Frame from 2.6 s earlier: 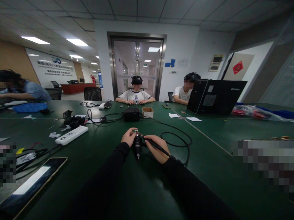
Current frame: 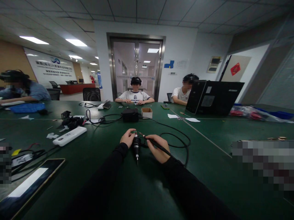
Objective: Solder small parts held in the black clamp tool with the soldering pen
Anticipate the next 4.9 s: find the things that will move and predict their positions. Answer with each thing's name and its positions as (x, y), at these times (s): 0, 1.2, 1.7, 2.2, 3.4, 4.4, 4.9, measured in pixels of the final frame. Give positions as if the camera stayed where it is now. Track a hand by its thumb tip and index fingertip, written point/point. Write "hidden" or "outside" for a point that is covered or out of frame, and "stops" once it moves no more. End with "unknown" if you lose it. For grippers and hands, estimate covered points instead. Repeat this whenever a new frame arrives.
black clamp tool with metal tip: (136, 146) (101, 133) hidden hidden (138, 147) stops
left hand: (135, 134)/(135, 131) (103, 140)/(99, 129) unknown

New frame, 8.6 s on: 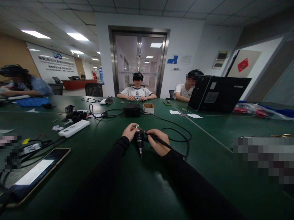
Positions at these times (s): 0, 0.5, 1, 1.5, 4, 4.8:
black clamp tool with metal tip: (140, 140) (140, 140) (140, 140) (140, 140) (101, 129) (138, 140)
left hand: (137, 129)/(138, 126) (136, 129)/(138, 127) (135, 129)/(137, 126) (136, 128)/(136, 128) (105, 132)/(96, 127) (136, 127)/(134, 129)

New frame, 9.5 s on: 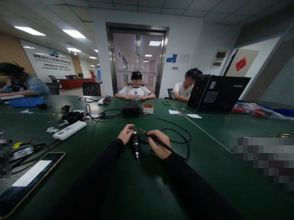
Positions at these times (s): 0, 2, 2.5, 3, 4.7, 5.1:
black clamp tool with metal tip: (136, 143) hidden (88, 128) (89, 129) (137, 144) (137, 144)

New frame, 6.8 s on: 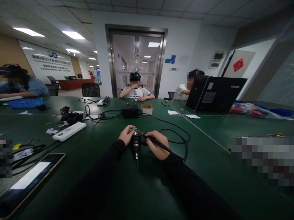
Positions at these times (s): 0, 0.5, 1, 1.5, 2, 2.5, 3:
left hand: (135, 132)/(135, 129) (134, 132)/(135, 128) (134, 132)/(135, 128) (134, 132)/(135, 129) (132, 135)/(136, 129) (132, 134)/(134, 130) (140, 140)/(136, 132)
right hand: (149, 139)/(145, 138) (149, 140)/(145, 138) (149, 140)/(146, 138) (149, 140)/(146, 138) (153, 137)/(150, 135) stops

